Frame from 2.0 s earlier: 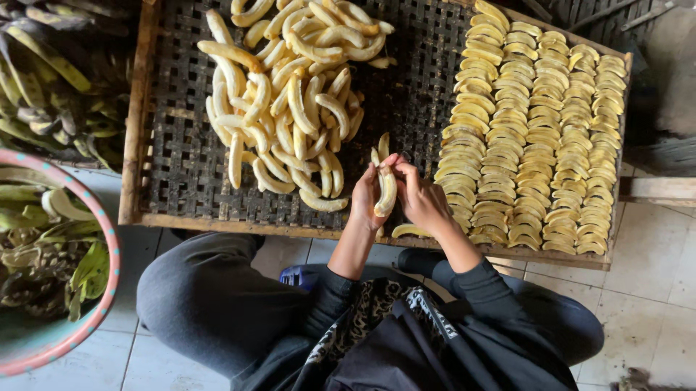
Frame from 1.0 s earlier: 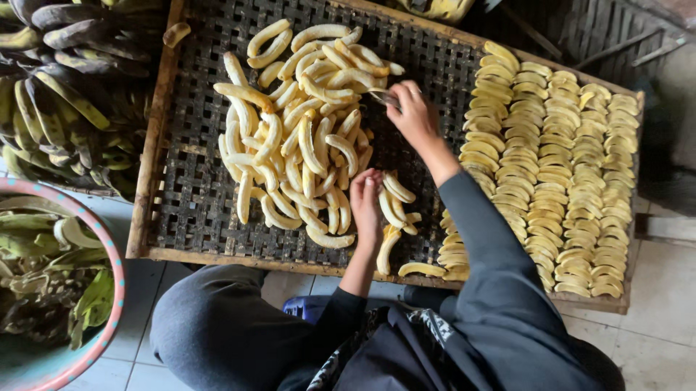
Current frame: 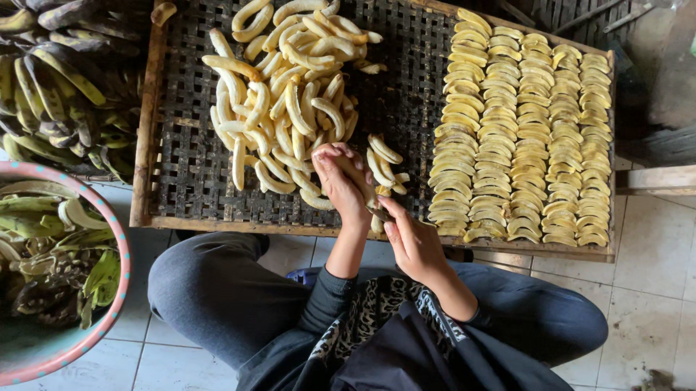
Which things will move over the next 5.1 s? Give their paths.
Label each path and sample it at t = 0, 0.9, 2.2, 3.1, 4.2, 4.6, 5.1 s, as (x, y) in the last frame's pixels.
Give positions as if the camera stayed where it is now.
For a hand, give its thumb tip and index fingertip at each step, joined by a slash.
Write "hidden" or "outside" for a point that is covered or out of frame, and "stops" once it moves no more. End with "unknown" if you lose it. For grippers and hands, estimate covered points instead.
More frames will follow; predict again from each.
small knife with turquoise handle: (382, 215) hidden (339, 46) (384, 202) hidden hidden (409, 150)
peeled banana: (352, 177) (379, 184) (392, 146) (392, 146) (392, 146) hidden hidden
peeled banana: hidden hidden (322, 19) (356, 166) (372, 184) (385, 183) (384, 173)
left hand: (321, 155)/(335, 153) (358, 150)/(372, 154) (369, 141)/(370, 131) (319, 151)/(336, 129) (341, 152)/(356, 152) (363, 147)/(377, 150) (371, 155)/(381, 143)
right hand: (389, 222)/(385, 197) (390, 182)/(387, 159) (333, 46)/(331, 27) (393, 209)/(387, 186) (399, 198)/(392, 175) (403, 178)/(396, 156) (402, 145)/(404, 124)

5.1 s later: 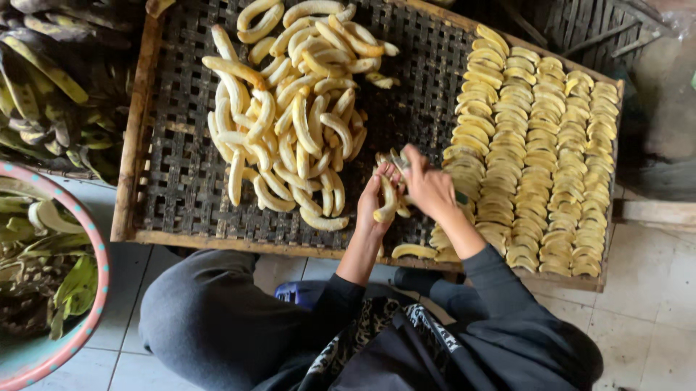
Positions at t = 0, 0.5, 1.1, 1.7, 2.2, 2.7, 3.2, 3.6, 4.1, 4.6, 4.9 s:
small knife with turquoise handle: (415, 174) (397, 70) (444, 146) (395, 260) (393, 267) (390, 260) (419, 262) (421, 260) (450, 224) (392, 253) (396, 257)
peeled banana: (388, 198) (401, 178) (401, 178) (401, 178) hidden hidden hidden hidden hidden hidden hidden
long peeled banana: (357, 40) (356, 35) (393, 122) (368, 233) (361, 240) (363, 226) (361, 246) (363, 241) (348, 227) (355, 221) (364, 231)
left hand: (374, 174)/(385, 162) (383, 166)/(383, 151) (377, 162)/(362, 139) (318, 196)/(330, 183) (312, 197)/(330, 187) (328, 185)/(342, 175) (315, 217)/(327, 199) (323, 205)/(334, 190) (305, 195)/(317, 180) (315, 188)/(329, 179) (327, 192)/(342, 185)
right hand: (408, 168)/(412, 146) (379, 28)/(381, 30) (427, 128)/(427, 121) (401, 269)/(398, 241) (401, 272)/(395, 244) (401, 265)/(389, 245) (395, 250)/(397, 239) (400, 247)/(402, 238) (438, 207)/(438, 213) (397, 260)/(393, 233) (399, 253)/(394, 227)

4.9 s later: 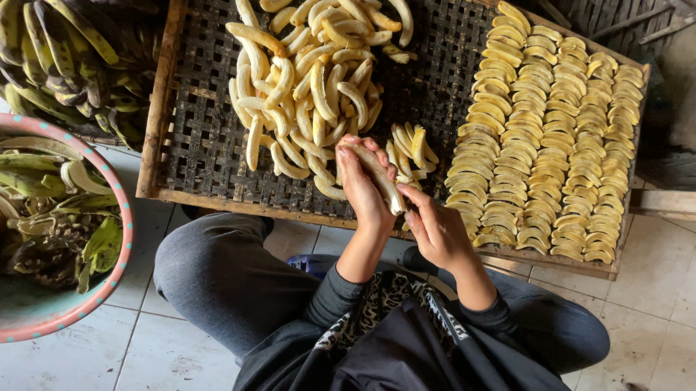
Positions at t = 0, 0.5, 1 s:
long peeled banana: (377, 174) (399, 185) (404, 178)
left hand: (342, 148)/(357, 142) (367, 153)/(385, 152) (378, 153)/(395, 150)
right hand: (410, 212)/(407, 186) (411, 189)/(410, 165) (409, 167)/(412, 147)

